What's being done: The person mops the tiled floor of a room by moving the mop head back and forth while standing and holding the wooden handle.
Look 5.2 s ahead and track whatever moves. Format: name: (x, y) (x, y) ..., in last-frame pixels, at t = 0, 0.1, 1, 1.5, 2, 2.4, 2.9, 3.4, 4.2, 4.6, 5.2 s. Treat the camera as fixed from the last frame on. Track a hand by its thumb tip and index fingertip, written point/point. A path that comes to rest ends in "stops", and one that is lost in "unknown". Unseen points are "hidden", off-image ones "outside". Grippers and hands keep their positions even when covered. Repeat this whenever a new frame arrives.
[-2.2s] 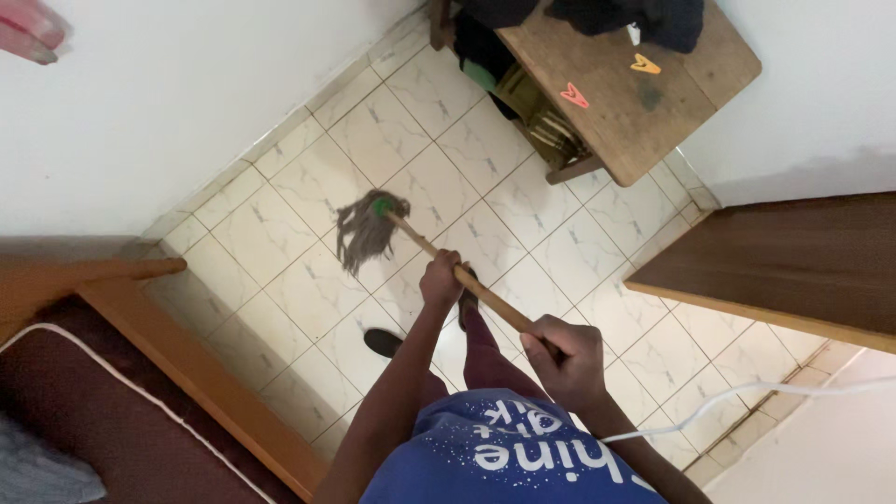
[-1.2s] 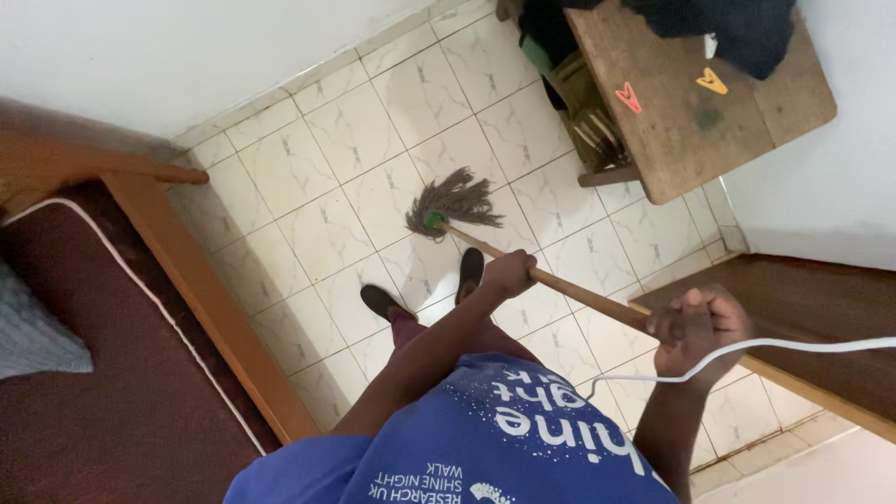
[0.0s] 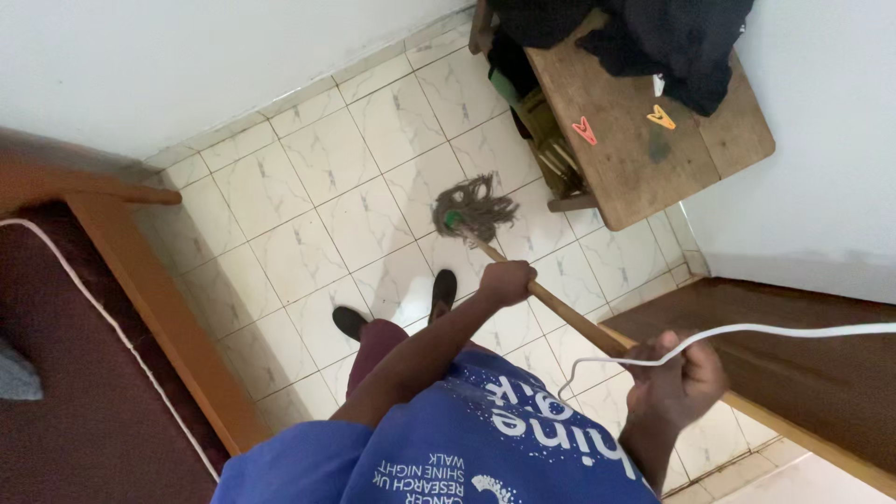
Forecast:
string mop with wooden handle: (494, 255) (482, 254) (311, 187) (336, 29) outside outside (488, 58) (470, 56) (456, 42) (452, 27) (447, 81)
left hand: (533, 289)/(530, 286) (521, 283)/(517, 281) (373, 204)/(364, 209) (394, 82)/(388, 83) (476, 44)/(464, 42) (512, 74)/(498, 69) (529, 139)/(528, 132) (517, 136)/(511, 137) (476, 104)/(478, 105) (482, 92)/(469, 91) (464, 151)/(459, 142)
right hand: (669, 336)/(660, 352) (664, 320)/(652, 341) (418, 145)/(424, 162) (437, 27)/(441, 47) (444, 6)/(458, 24) outside/(496, 24) outside/(535, 10) (590, 5)/(582, 43) (587, 95)/(570, 117) (580, 52)/(569, 79) (604, 96)/(594, 116)

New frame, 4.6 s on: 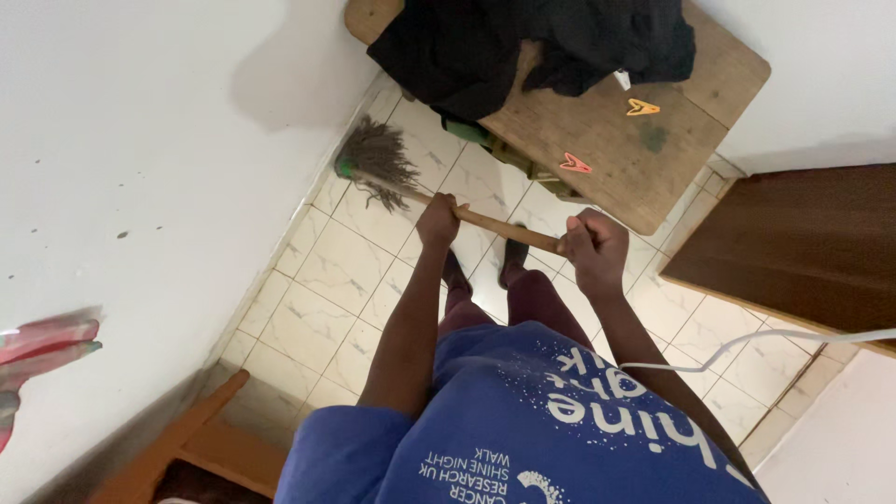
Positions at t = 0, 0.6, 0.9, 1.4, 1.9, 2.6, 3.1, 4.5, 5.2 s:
string mop with wooden handle: (419, 197) (441, 245) (517, 234) (584, 255) (482, 248) (476, 333) (562, 304) (506, 477) (605, 380)
left hand: (466, 204)/(453, 206) (478, 259)/(468, 251) (547, 269)/(541, 262) (605, 293)/(602, 286) (532, 264)/(525, 257) (503, 309)/(495, 305) (588, 275)/(581, 271) (524, 411)/(520, 409) (625, 332)/(619, 327)
right hand: (573, 217)/(574, 242) (616, 241)/(616, 263) (730, 304)/(726, 336) (787, 352)/(756, 381) (718, 272)/(709, 304) (611, 285)/(627, 303) (783, 333)/(794, 356) (612, 468)/(629, 478) outside

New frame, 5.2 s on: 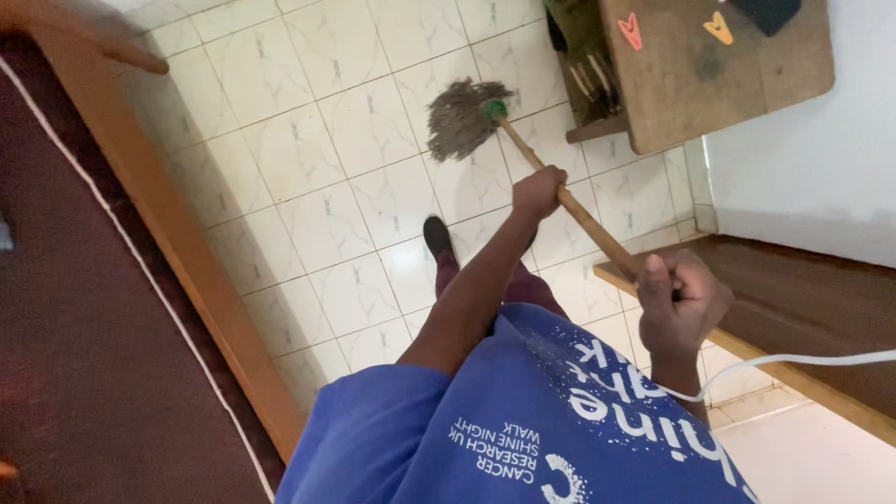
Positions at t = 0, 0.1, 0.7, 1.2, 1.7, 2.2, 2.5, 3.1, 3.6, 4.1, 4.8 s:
string mop with wooden handle: (535, 162) (531, 165) (383, 155) (330, 220) (419, 234) (529, 194) (540, 206) (444, 221) (380, 269) (479, 244) (669, 263)
left hand: (564, 192)/(563, 184) (565, 194)/(564, 187) (424, 174)/(423, 166) (384, 216)/(378, 214) (482, 249)/(474, 247) (567, 233)/(560, 224) (573, 252)/(570, 243) (504, 231)/(496, 226) (435, 262)/(432, 260) (516, 247)/(509, 244) (661, 293)/(664, 281)
right hand: (651, 254)/(647, 283) (677, 245)/(665, 271) (504, 211)/(508, 231) (437, 216)/(445, 230) (578, 253)/(579, 268) (645, 300)/(639, 324) (672, 298)/(659, 315) (649, 196)/(642, 209) (504, 213)/(507, 223) (654, 269)/(653, 281) (854, 389)/(850, 401)

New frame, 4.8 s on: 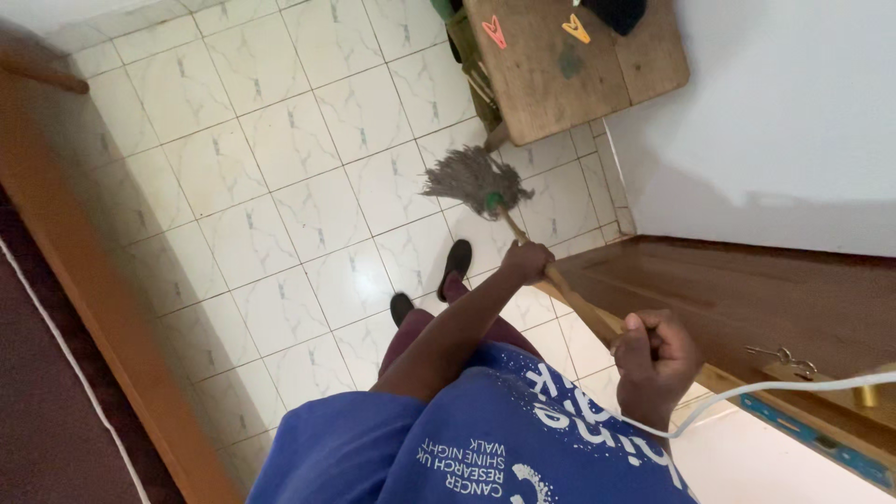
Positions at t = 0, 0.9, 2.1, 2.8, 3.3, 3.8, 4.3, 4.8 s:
string mop with wooden handle: (519, 235) (354, 314) (344, 289) (390, 329) (354, 399) (399, 331) (436, 313) (557, 252)
left hand: (545, 278)/(548, 266) (429, 304)/(427, 300) (404, 281)/(399, 278) (461, 318)/(457, 312) (433, 375)/(427, 369) (471, 325)/(460, 322) (481, 318)/(469, 318) (570, 280)/(567, 276)
right hand: (629, 321)/(627, 333) (471, 366)/(472, 380) (443, 361)/(449, 367) (509, 345)/(505, 361) (558, 328)/(557, 341) (542, 403)/(535, 411) (524, 389)/(525, 393) (650, 358)/(654, 363)

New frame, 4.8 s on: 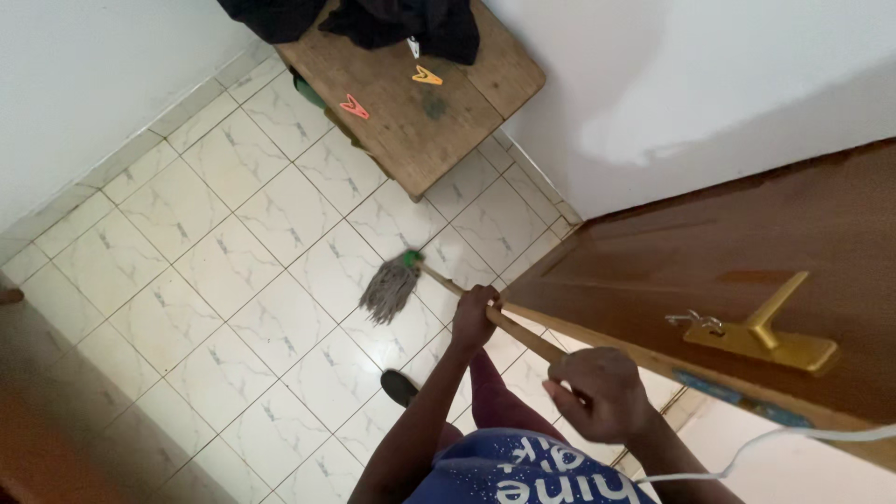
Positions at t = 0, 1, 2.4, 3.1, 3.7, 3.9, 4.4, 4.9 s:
string mop with wooden handle: (458, 290) (550, 219) (387, 414) (416, 386) (343, 385) (332, 380) (300, 425) outside
left hand: (501, 303)/(496, 301) (560, 260)/(552, 253) (458, 383)/(453, 379) (494, 374)/(490, 362) (418, 364)/(415, 357) (398, 354)/(399, 349) (368, 387)/(369, 384) (381, 452)/(375, 458)
right hand: (552, 374)/(558, 377) (538, 315)/(557, 328) (517, 357)/(525, 372) (551, 486)/(556, 497) (470, 476)/(472, 484) (449, 450)/(452, 464) (418, 436)/(423, 450) (404, 477)/(415, 487)

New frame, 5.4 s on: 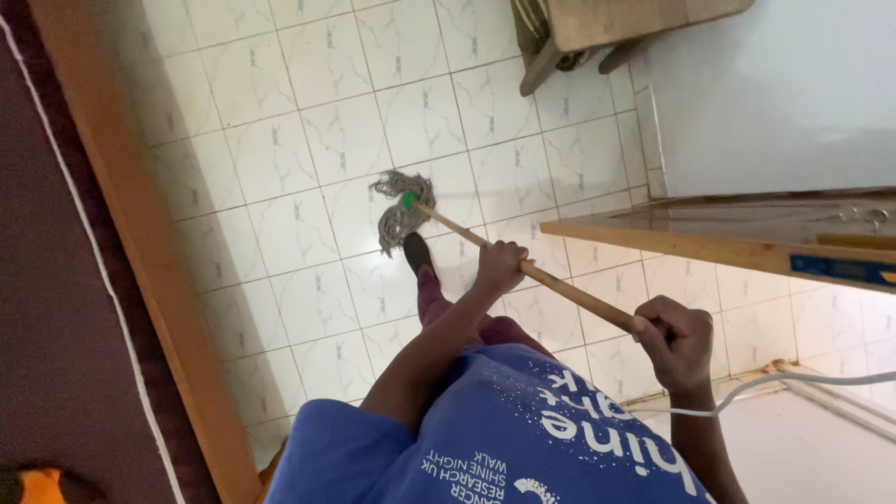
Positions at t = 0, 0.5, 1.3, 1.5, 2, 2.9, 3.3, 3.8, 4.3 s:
string mop with wooden handle: (479, 241) (583, 253) (426, 293) (377, 301) (263, 311) (275, 320) (335, 278) (340, 312) (310, 357)
left hand: (532, 261)/(522, 263) (610, 289)/(608, 285) (493, 314)/(491, 309) (448, 313)/(447, 305) (342, 297)/(343, 294) (357, 310)/(358, 305) (411, 298)/(405, 285) (428, 306)/(426, 300) (385, 349)/(381, 343)
right hand: (630, 316)/(638, 329) (756, 365)/(744, 382) (609, 383)/(601, 398) (537, 360)/(534, 375) (361, 337)/(368, 351) (362, 373)/(373, 379) (374, 392)/(380, 404) (431, 362)/(427, 386) (455, 331)/(454, 342)

